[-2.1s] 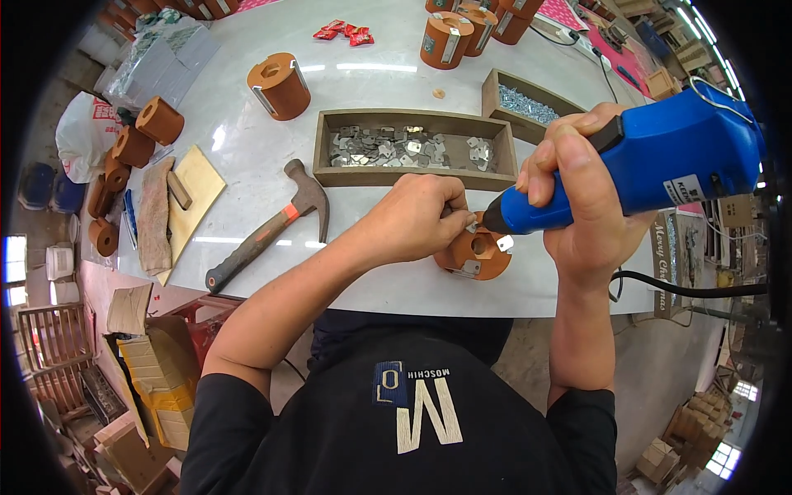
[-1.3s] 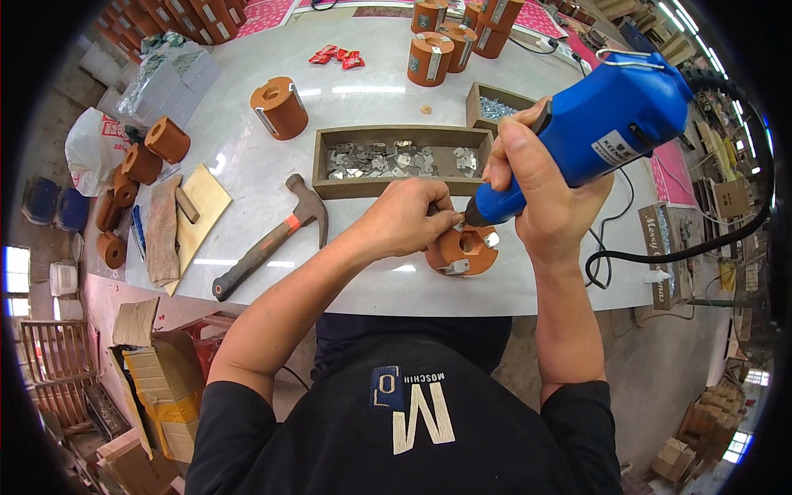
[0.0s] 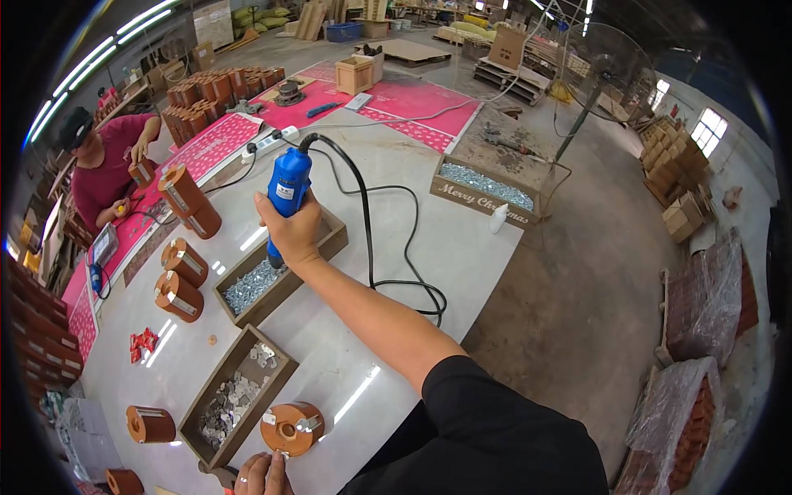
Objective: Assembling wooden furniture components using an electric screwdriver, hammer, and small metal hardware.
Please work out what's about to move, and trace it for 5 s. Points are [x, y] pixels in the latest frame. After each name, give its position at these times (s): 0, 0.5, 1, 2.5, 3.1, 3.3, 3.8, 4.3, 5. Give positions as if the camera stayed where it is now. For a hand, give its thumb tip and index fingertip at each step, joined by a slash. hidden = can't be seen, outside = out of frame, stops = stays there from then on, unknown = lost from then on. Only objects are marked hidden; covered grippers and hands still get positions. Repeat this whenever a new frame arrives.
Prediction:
blue electric screwdriver: [286, 202] [349, 217] [291, 392] [358, 416] [389, 418] [387, 423] [381, 419] [378, 412] [371, 403]
left hand: [273, 466]/[279, 451] [281, 464]/[272, 448] [268, 487]/[289, 474] [328, 490]/[337, 487] [350, 484]/[357, 475] [346, 484]/[356, 481] [338, 482]/[349, 489] [322, 482]/[340, 492] [315, 482]/outside
right hand: [257, 196]/[272, 193] [316, 184]/[326, 182] [240, 402]/[241, 375] [325, 435]/[319, 410] [396, 389]/[375, 374] [392, 394]/[371, 379] [382, 408]/[365, 387] [358, 417]/[350, 393] [344, 412]/[339, 392]

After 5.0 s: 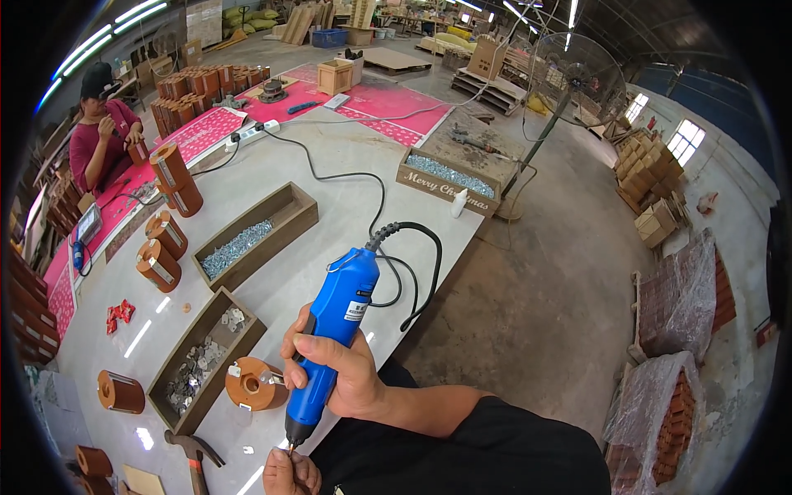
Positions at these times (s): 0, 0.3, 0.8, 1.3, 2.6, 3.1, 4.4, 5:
blue electric screwdriver: [328, 337] [311, 349] [336, 350] [342, 335] [344, 343] [314, 337] [251, 324] [211, 340]
small metal plate: [247, 449] [247, 449] [247, 449] [282, 466] [246, 409] [251, 400] stops
left hand: [278, 448]/[295, 466] [277, 455]/[297, 470] [261, 463]/[240, 450] [307, 481]/[274, 464] [241, 412]/[247, 420] [247, 397]/[253, 413] [250, 402]/[259, 410] [250, 398]/[253, 413]
right hand: [302, 342]/[298, 327] [292, 354]/[286, 340] [340, 306]/[324, 299] [323, 334]/[319, 322] [340, 316]/[328, 304] [314, 295]/[292, 274] [232, 278]/[214, 258] [185, 323]/[172, 294]

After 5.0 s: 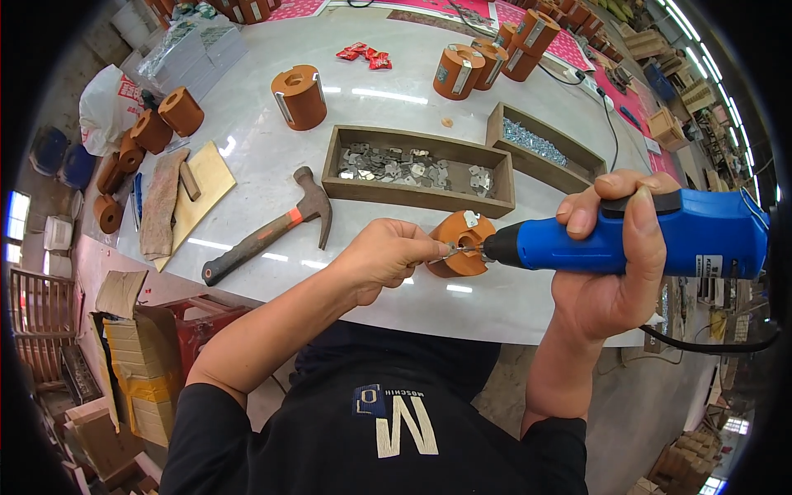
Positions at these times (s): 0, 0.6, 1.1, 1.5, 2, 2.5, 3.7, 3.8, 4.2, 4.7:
blue electric screwdriver: [631, 239] [620, 205] [608, 177] [604, 177] [581, 170] [628, 201] [551, 280] stops
brown wooden cylinder with metal strips: [463, 244] [463, 244] [463, 244] [463, 244] [463, 244] [463, 244] [425, 67] [415, 68] stops
brown wooden cylinder with metal strips: [299, 98] [299, 98] [299, 98] [299, 98] [299, 98] [299, 98] [299, 98] [299, 98] [300, 90] [454, 272]
left hand: [446, 247]/[429, 257] [448, 248]/[427, 256] [450, 247]/[426, 254] [449, 249]/[428, 256] [450, 248]/[429, 256] [447, 268]/[424, 231] [430, 79]/[386, 36] [383, 84]/[343, 36] [307, 92]/[271, 68] [442, 300]/[450, 233]
right hand: [649, 209]/[642, 170] [589, 166]/[596, 138] [533, 148]/[552, 122] [526, 151]/[546, 125] [506, 149]/[524, 122] [635, 170]/[625, 126] [567, 252]/[560, 252] stops

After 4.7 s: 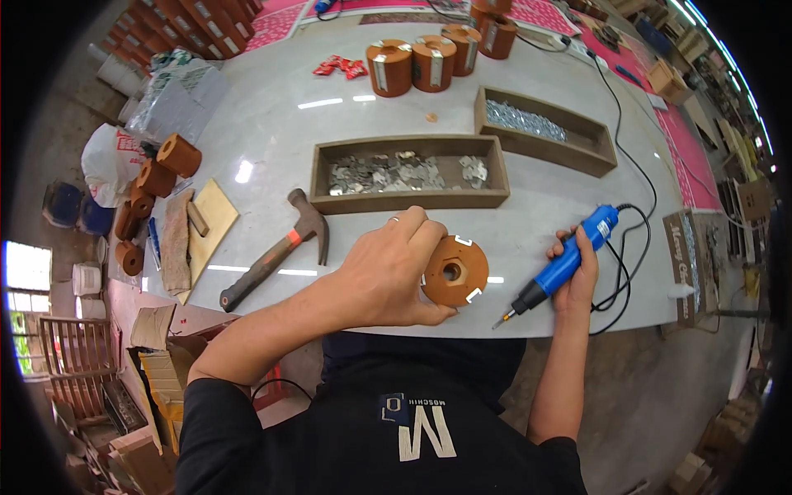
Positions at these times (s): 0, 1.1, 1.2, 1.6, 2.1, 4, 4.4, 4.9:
blue electric screwdriver: [564, 262] [567, 261] [566, 262] [566, 263] [566, 264] [590, 348] [600, 352] [598, 341]
left hand: [443, 302]/[441, 234] [412, 159]/[409, 155] [418, 156]/[414, 154] [422, 254]/[411, 265] [422, 277]/[412, 274] [440, 353]/[456, 318] [447, 358]/[446, 350] [437, 351]/[435, 345]
right hand: [582, 229]/[574, 228] [583, 229]/[575, 229] [582, 230]/[574, 230] [585, 230]/[576, 228] [585, 231]/[577, 229] [670, 364]/[659, 288] [684, 363]/[675, 303] [680, 346]/[668, 277]

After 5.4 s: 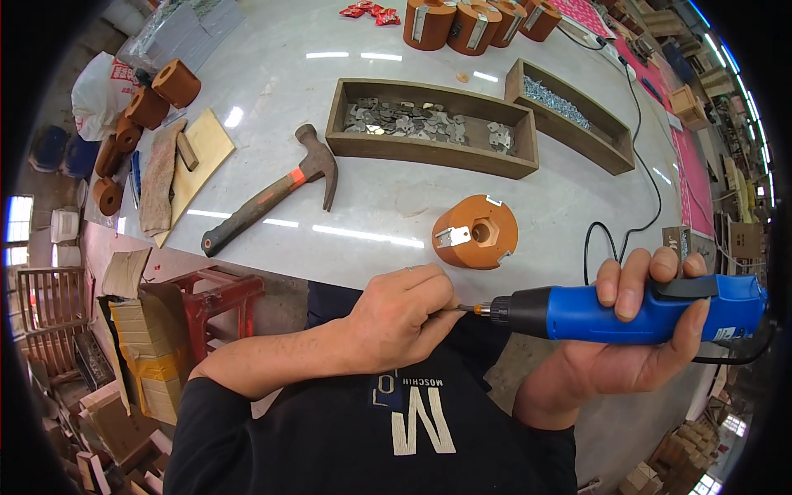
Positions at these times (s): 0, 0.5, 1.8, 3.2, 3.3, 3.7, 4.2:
blue electric screwdriver: [631, 312] [658, 274] [636, 220] [620, 176] [615, 173] [608, 194] [618, 191]
left hand: [450, 313]/[447, 308] [455, 233]/[438, 244] [461, 233]/[447, 246] [463, 234]/[450, 244] [463, 235]/[451, 244] [464, 235]/[453, 245] [457, 230]/[446, 225]
right hand: [704, 319]/[698, 253] [741, 287]/[730, 218] [705, 201]/[675, 120] [637, 120]/[610, 80] [633, 117]/[603, 79] [620, 147]/[590, 85] [599, 144]/[586, 86]

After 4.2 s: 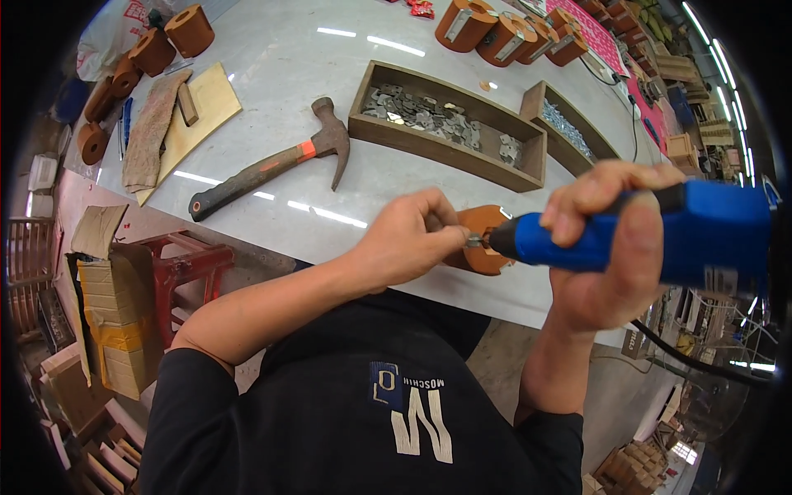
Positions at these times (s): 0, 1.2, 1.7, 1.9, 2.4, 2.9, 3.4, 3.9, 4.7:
blue electric screwdriver: [643, 239] [674, 146] [701, 270] [649, 250] [532, 261] [532, 254] [531, 257] stops
brown wooden cylinder with metal strips: [481, 240] [481, 240] [481, 240] [481, 240] [474, 210] [464, 209] stops
small metal plate: [473, 240] hidden [491, 199] stops
left hand: [466, 233]/[454, 226] [709, 275]/[697, 204] [547, 291]/[553, 110] [476, 274]/[488, 183] [452, 191]/[520, 198] [460, 153]/[468, 130] [461, 141]/[460, 133] [456, 155]/[457, 134] [449, 125]/[460, 120]
right hand: [640, 202]/[638, 152] [508, 236]/[618, 92] [667, 271]/[686, 189] [629, 248]/[636, 200] [509, 280]/[508, 242] [510, 262]/[514, 229] [515, 255]/[514, 236] stops

